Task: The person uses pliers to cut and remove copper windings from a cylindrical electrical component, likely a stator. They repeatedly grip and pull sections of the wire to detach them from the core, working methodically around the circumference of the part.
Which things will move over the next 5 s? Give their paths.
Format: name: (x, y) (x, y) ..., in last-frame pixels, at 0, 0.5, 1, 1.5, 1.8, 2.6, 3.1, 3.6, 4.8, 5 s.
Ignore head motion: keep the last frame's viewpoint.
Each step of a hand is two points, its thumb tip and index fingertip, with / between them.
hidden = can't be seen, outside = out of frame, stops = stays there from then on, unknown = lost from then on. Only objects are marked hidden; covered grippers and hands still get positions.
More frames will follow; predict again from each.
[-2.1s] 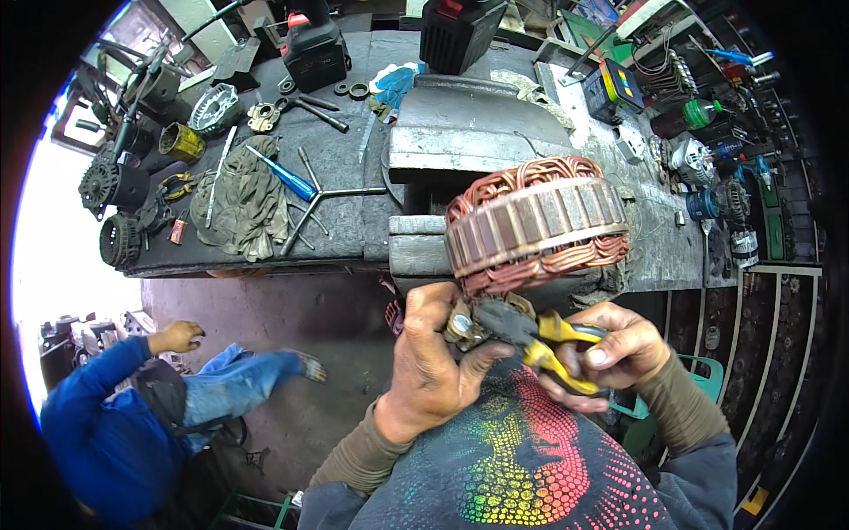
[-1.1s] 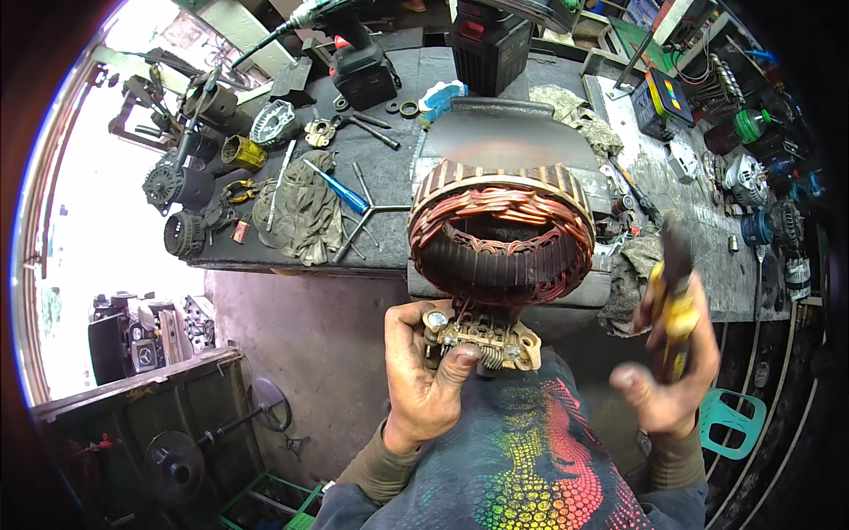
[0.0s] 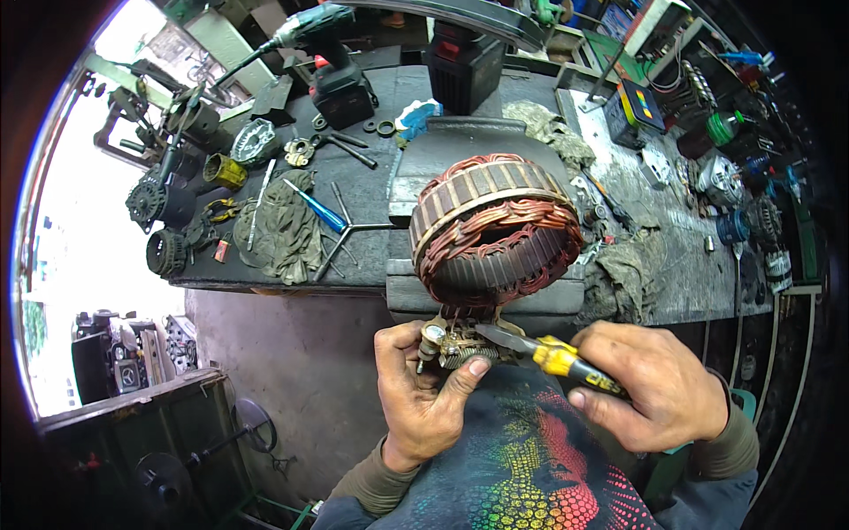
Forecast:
yellow and black cutting pliers: (553, 355) (532, 344) (530, 340) (533, 337) (532, 338) (527, 324) (527, 325) (526, 326) (525, 343) (522, 339)
left hand: (480, 359)/(430, 325) (481, 359)/(428, 321) (484, 343)/(429, 318) (485, 341)/(431, 316) (482, 339)/(428, 315) (476, 330)/(427, 312) (477, 328)/(422, 310) (472, 330)/(422, 308) stops
right hand: (580, 407)/(586, 373) (572, 390)/(573, 355) (570, 385)/(550, 340) (568, 386)/(555, 347) (563, 381)/(555, 350) (562, 357)/(559, 341) (558, 350)/(565, 338) (560, 367)/(550, 334) (552, 395)/(557, 372) (545, 386)/(551, 361)

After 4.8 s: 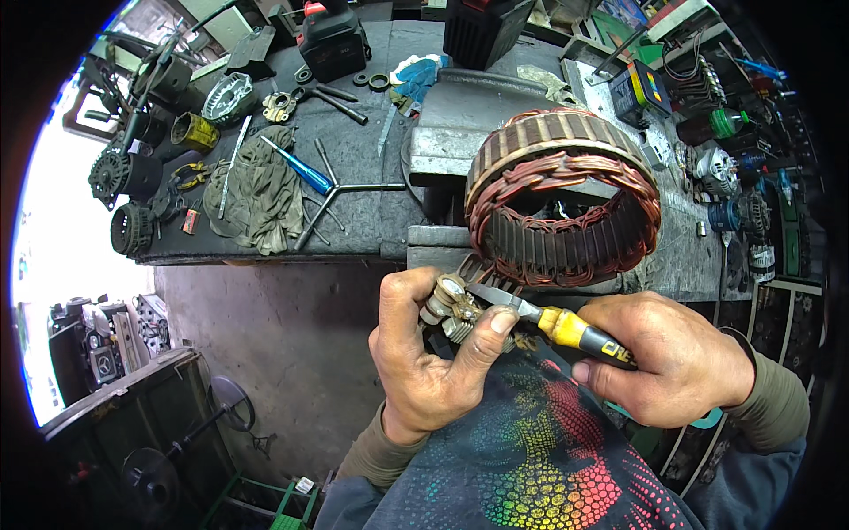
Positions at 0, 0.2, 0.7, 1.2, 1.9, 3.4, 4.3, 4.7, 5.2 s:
copper-wound stator with attached rectifier: (561, 203) (558, 200) (555, 202) (540, 195) (544, 188) (536, 210) (527, 205) (527, 205) (539, 193)
yellow and black cutting pliers: (561, 326) (559, 322) (547, 320) (588, 316) (601, 74) (590, 133) (536, 164) (552, 166) (596, 189)
left hand: (512, 313)/(448, 282) (510, 313)/(444, 283) (502, 312)/(439, 288) (495, 314)/(434, 284) (464, 320)/(388, 261) (454, 315)/(374, 259) (388, 241)/(384, 229) (376, 262)/(376, 227) (361, 223)/(396, 208)
right hand: (591, 382)/(595, 357) (584, 372)/(590, 345) (577, 374)/(585, 341) (613, 365)/(625, 330) (583, 154)/(595, 116) (576, 201)/(596, 170) (575, 216)/(575, 167) (588, 214)/(586, 172) (653, 228)/(636, 178)

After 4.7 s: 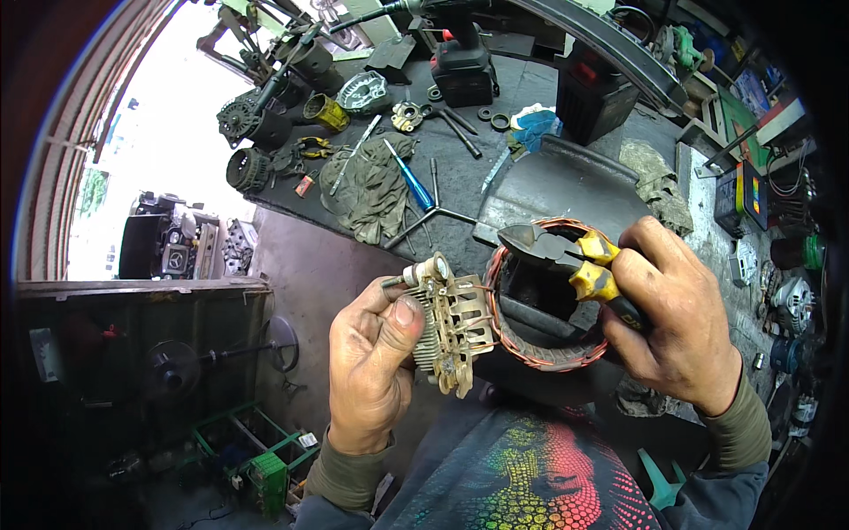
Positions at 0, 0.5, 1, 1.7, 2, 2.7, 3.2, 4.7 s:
copper-wound stator with attached rectifier: (550, 294) (557, 290) (552, 287) (544, 287) (542, 289) (542, 291) (538, 291) (531, 301)
yellow and black cutting pliers: (593, 265) (611, 301) (568, 296) (569, 298) (573, 295) (566, 298) (570, 294) (577, 294)
left hand: (411, 299)/(431, 269) (407, 270)/(446, 262) (418, 254)/(451, 251) (408, 241)/(456, 241) (408, 240)/(455, 241) (402, 237)/(456, 235) (413, 239)/(460, 237) (411, 242)/(459, 265)
right hand: (612, 318)/(617, 280) (648, 354)/(653, 303) (645, 338)/(641, 298) (648, 331)/(640, 304) (650, 327)/(629, 305) (642, 335)/(631, 305) (643, 333)/(628, 301) (615, 341)/(616, 295)

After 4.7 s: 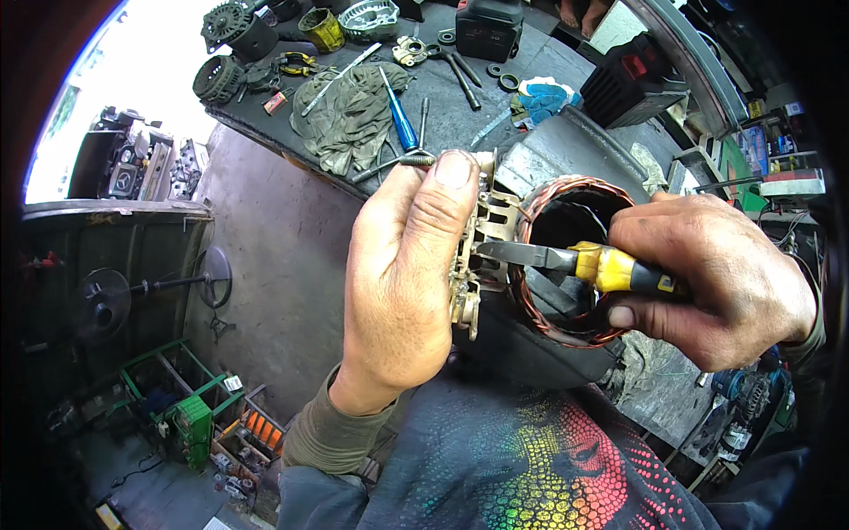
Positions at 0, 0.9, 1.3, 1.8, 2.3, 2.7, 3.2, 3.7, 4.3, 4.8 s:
yellow and black cutting pliers: (601, 266) (596, 263) (593, 265) (590, 268) (574, 276) (587, 284) (582, 284) (581, 292) (617, 300) (610, 357)
left hand: (447, 153)/(489, 199) (441, 151)/(494, 180) (437, 156)/(489, 172) (428, 153)/(478, 159) (420, 159)/(474, 155) (451, 157)/(504, 179) (441, 161)/(486, 166) (440, 164)/(483, 167) (424, 161)/(478, 173) (432, 304)/(434, 236)
right hand: (630, 324)/(643, 277) (623, 320)/(587, 251) (626, 304)/(595, 259) (626, 298)/(597, 256) (614, 309)/(601, 261) (639, 324)/(617, 285) (622, 323)/(614, 270) (626, 326)/(615, 278) (652, 337)/(655, 294) (603, 403)/(630, 363)

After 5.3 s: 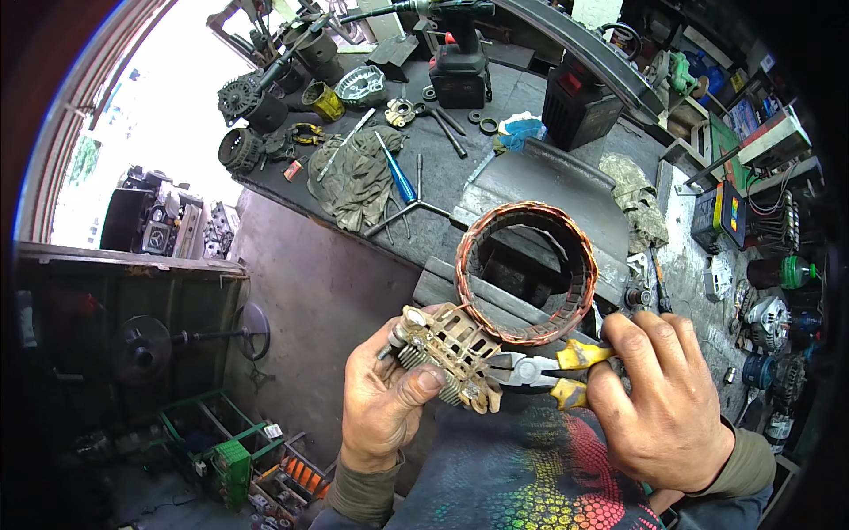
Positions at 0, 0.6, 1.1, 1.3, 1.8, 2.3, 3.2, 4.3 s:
copper-wound stator with attached rectifier: (525, 274) (526, 278) (526, 276) (527, 276) (528, 276) (528, 278) (538, 286) (542, 278)
yellow and black cutting pliers: (570, 374) (545, 394) (554, 399) (566, 403) (553, 403) (555, 413) (551, 399) (555, 400)
left hand: (440, 369)/(440, 305) (439, 389)/(439, 309) (445, 392)/(442, 314) (446, 394)/(442, 317) (446, 393)/(442, 315) (450, 389)/(445, 316) (445, 387)/(450, 318) (459, 373)/(457, 303)
right hand: (596, 405)/(613, 378) (581, 428)/(594, 392) (547, 448)/(590, 433) (575, 449)/(591, 411) (571, 441)/(588, 413) (545, 456)/(579, 434) (549, 438)/(540, 420) (545, 442)/(568, 419)

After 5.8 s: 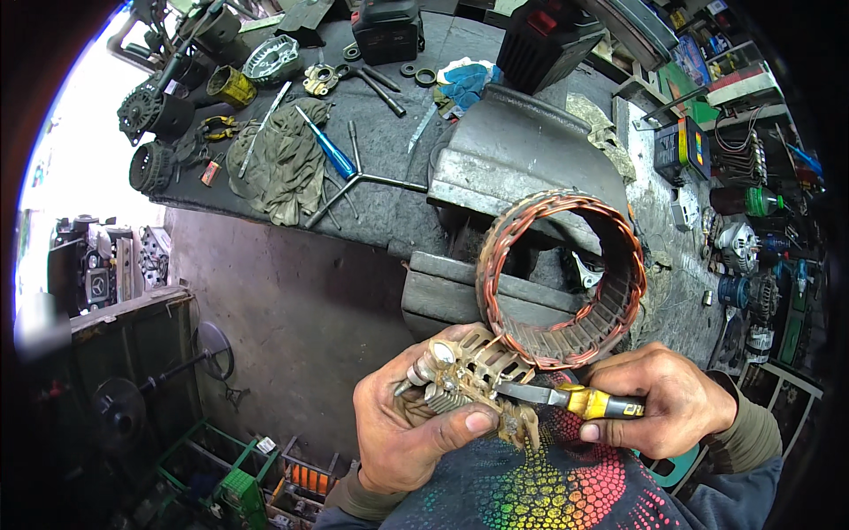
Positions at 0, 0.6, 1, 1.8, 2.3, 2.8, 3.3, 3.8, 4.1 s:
copper-wound stator with attached rectifier: (560, 281) (565, 252) (562, 255) (548, 267) stops
yellow and black cutting pliers: (585, 401) (596, 380) (684, 317) (620, 309) (586, 345) (576, 361) (577, 367) (573, 374) (570, 375)
left hand: (492, 416)/(470, 325) (507, 402)/(471, 307) (483, 392)/(438, 311) (421, 364)/(372, 273) (344, 358)/(400, 288) (334, 365)/(400, 287) (345, 372)/(414, 289) (358, 384)/(411, 292) (352, 389)/(403, 295)
right hand: (587, 441)/(603, 422) (593, 427)/(592, 400) (661, 354)/(676, 326) (637, 343)/(658, 312) (628, 371)/(637, 340) (628, 405)/(629, 364) (626, 415)/(624, 366) stops

